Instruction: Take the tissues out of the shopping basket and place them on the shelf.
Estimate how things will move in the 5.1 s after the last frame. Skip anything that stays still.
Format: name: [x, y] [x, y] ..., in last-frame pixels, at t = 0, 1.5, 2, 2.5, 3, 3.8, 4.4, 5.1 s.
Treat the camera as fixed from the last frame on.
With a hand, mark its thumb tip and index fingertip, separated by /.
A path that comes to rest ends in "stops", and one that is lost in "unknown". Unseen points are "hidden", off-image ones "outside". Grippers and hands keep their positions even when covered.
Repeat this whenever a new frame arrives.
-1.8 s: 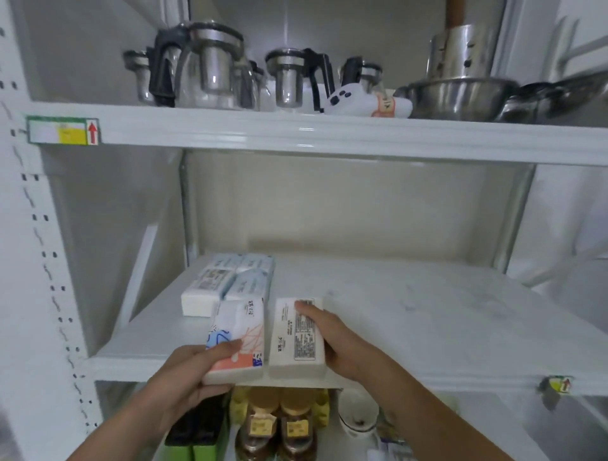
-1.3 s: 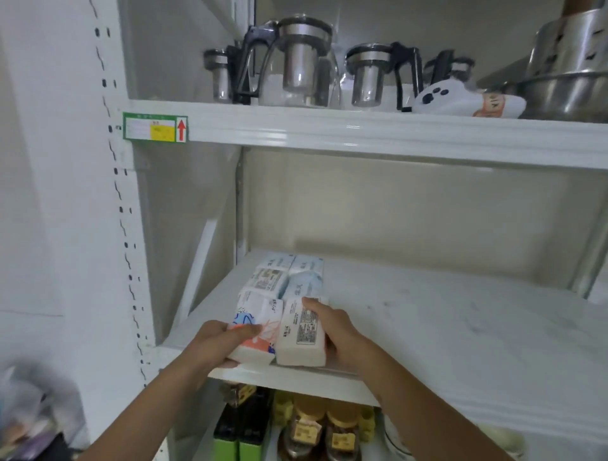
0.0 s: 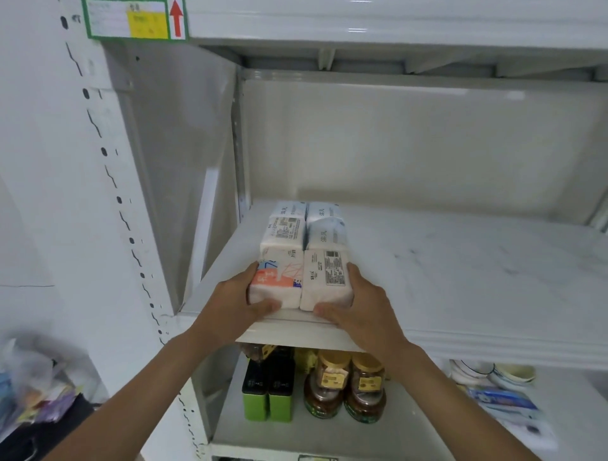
orange and white tissue pack: [277, 278] [277, 262] stops
white tissue pack with black print: [326, 279] [322, 262] stops
left hand: [282, 299]/[272, 265] outside/[279, 450] outside outside outside outside outside outside
right hand: [314, 309]/[335, 278] outside/[357, 440] outside outside outside outside outside outside

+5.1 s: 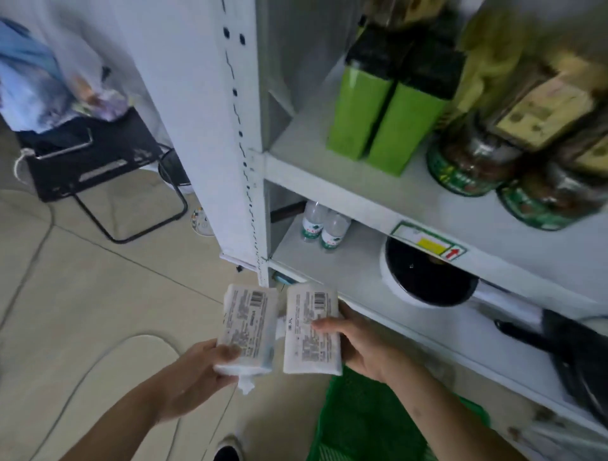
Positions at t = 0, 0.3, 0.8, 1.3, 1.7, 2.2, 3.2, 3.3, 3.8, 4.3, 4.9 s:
white and pale blue tissue pack with barcode: [248, 329] [236, 301] hidden hidden hidden hidden hidden hidden hidden hidden outside
white tissue pack with barcode: [313, 328] [341, 301] hidden hidden hidden hidden hidden hidden hidden hidden outside
left hand: [240, 361]/[255, 350] [225, 335]/[246, 321] unknown
right hand: [315, 336]/[313, 314] [338, 309]/[332, 286] unknown

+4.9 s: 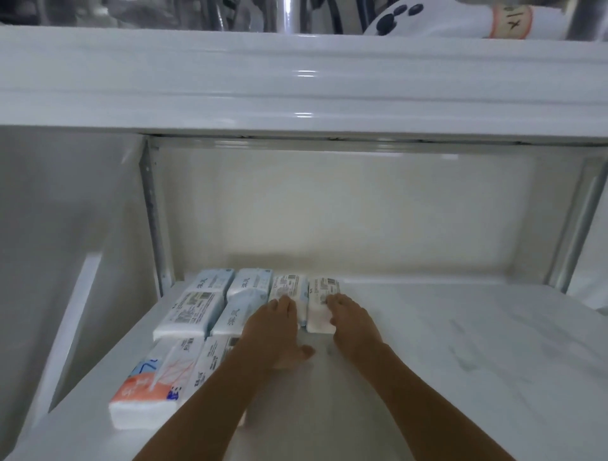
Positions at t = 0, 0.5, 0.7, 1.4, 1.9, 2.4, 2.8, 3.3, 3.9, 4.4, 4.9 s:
left hand: [315, 347]/[293, 300] [319, 351]/[290, 307] [305, 387]/[287, 334] outside outside outside outside outside outside outside outside
right hand: [342, 328]/[329, 297] [329, 349]/[342, 295] [330, 375]/[352, 322] outside outside outside outside outside outside outside outside

